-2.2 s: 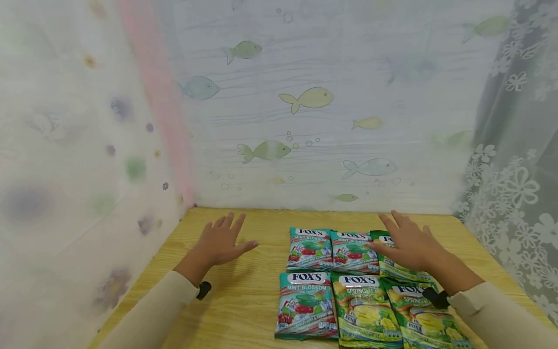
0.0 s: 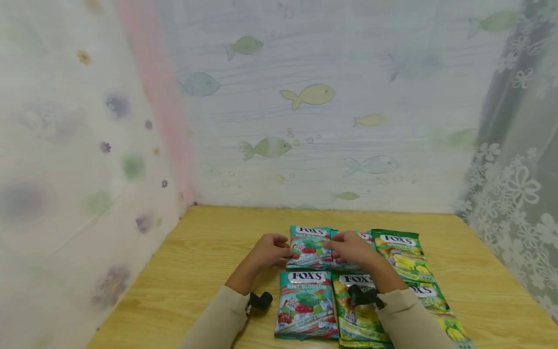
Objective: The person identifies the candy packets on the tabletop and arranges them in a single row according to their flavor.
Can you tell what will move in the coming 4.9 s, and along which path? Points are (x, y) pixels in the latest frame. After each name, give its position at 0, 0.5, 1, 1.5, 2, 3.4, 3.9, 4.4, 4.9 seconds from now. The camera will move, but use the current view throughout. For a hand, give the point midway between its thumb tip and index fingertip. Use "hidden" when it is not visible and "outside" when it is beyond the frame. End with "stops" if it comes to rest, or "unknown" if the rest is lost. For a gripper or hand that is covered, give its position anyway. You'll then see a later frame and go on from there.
teal Fox's mint candy packet: (310, 247) (310, 247) (309, 246) (308, 245) (304, 241) (256, 228) (240, 230) (231, 238) (226, 239)
left hand: (289, 246) (292, 249) (292, 248) (290, 245) (287, 241) (239, 227) (222, 228) (213, 234) (207, 239)
right hand: (324, 242) (322, 243) (322, 241) (319, 238) (316, 237) (267, 228) (249, 232) (238, 240) (232, 245)

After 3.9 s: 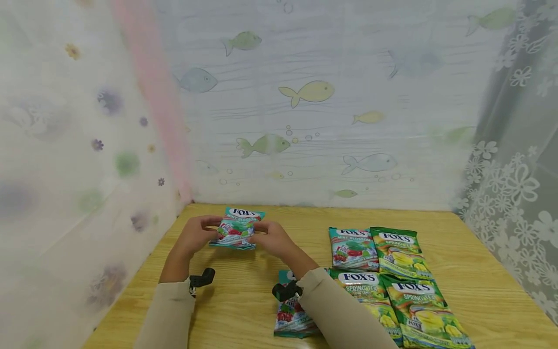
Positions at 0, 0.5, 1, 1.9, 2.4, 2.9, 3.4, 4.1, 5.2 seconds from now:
teal Fox's mint candy packet: (238, 229) (229, 236) (224, 238) (224, 238) (224, 238) (224, 238) (227, 272) stops
left hand: (220, 227) (210, 233) (205, 237) (206, 240) (205, 240) (206, 238) (215, 226) (247, 222) (304, 229)
right hand: (248, 231) (237, 239) (230, 244) (231, 245) (232, 245) (233, 245) (239, 239) (271, 226) (334, 219)

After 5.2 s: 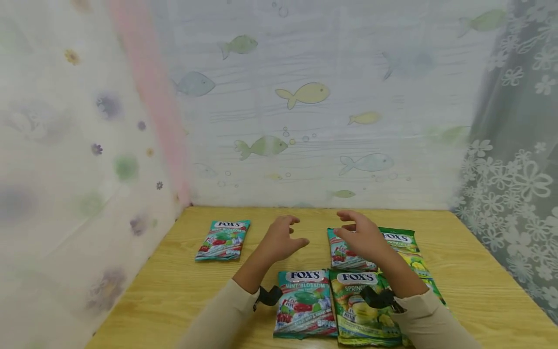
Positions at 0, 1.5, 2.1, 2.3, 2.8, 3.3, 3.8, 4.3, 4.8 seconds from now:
teal Fox's mint candy packet: (350, 249) (350, 249) (353, 257) (353, 257) (349, 256) (348, 256) (346, 253) (344, 251) (333, 249)
left hand: (302, 229) (349, 256) (349, 257) (349, 256) (345, 257) (345, 255) (342, 253) (342, 250) (331, 247)
right hand: (332, 219) (374, 247) (370, 250) (370, 250) (371, 250) (371, 251) (371, 248) (369, 245) (358, 241)

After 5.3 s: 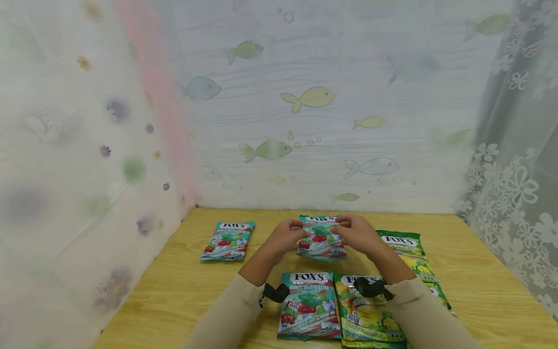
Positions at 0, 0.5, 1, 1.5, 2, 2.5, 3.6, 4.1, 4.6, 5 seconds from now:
teal Fox's mint candy packet: (321, 238) (305, 236) (291, 234) (280, 236) (270, 239) (268, 241) (265, 242) stops
left hand: (304, 228) (289, 226) (274, 221) (264, 221) (256, 223) (255, 227) (251, 232) (247, 232) stops
right hand: (330, 225) (315, 224) (301, 223) (289, 227) (280, 230) (277, 232) (273, 236) stops

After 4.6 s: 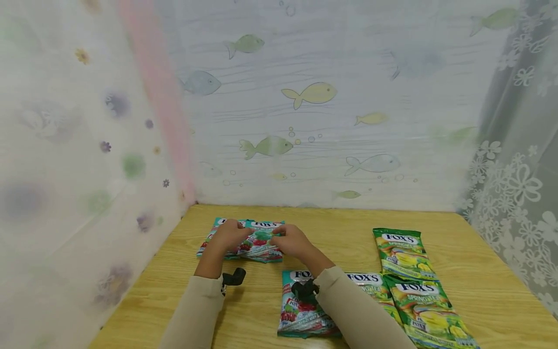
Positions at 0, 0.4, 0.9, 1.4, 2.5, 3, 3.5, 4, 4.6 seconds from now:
left hand: (248, 233) (247, 232) (262, 227) (279, 240) (285, 287) (286, 292) (286, 294) (287, 293) (288, 287)
right hand: (268, 236) (270, 235) (280, 236) (295, 244) (325, 267) (323, 280) stops

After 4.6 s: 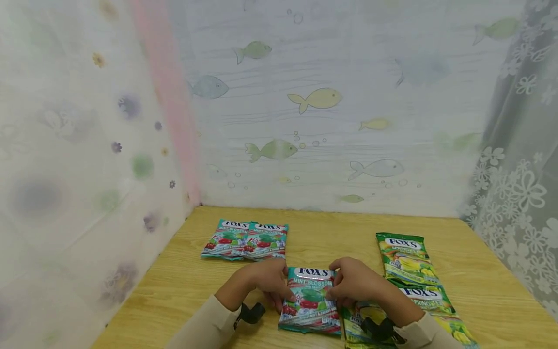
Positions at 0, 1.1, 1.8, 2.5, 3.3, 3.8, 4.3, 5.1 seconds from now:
teal Fox's mint candy packet: (310, 300) (311, 288) (312, 284) (311, 264) (307, 244) (306, 241) (304, 243) (299, 244)
left hand: (291, 289) (292, 278) (292, 275) (291, 254) (290, 237) (290, 232) (289, 236) (284, 237)
right hand: (324, 280) (326, 269) (327, 264) (326, 248) (322, 233) (320, 231) (318, 237) (310, 240)

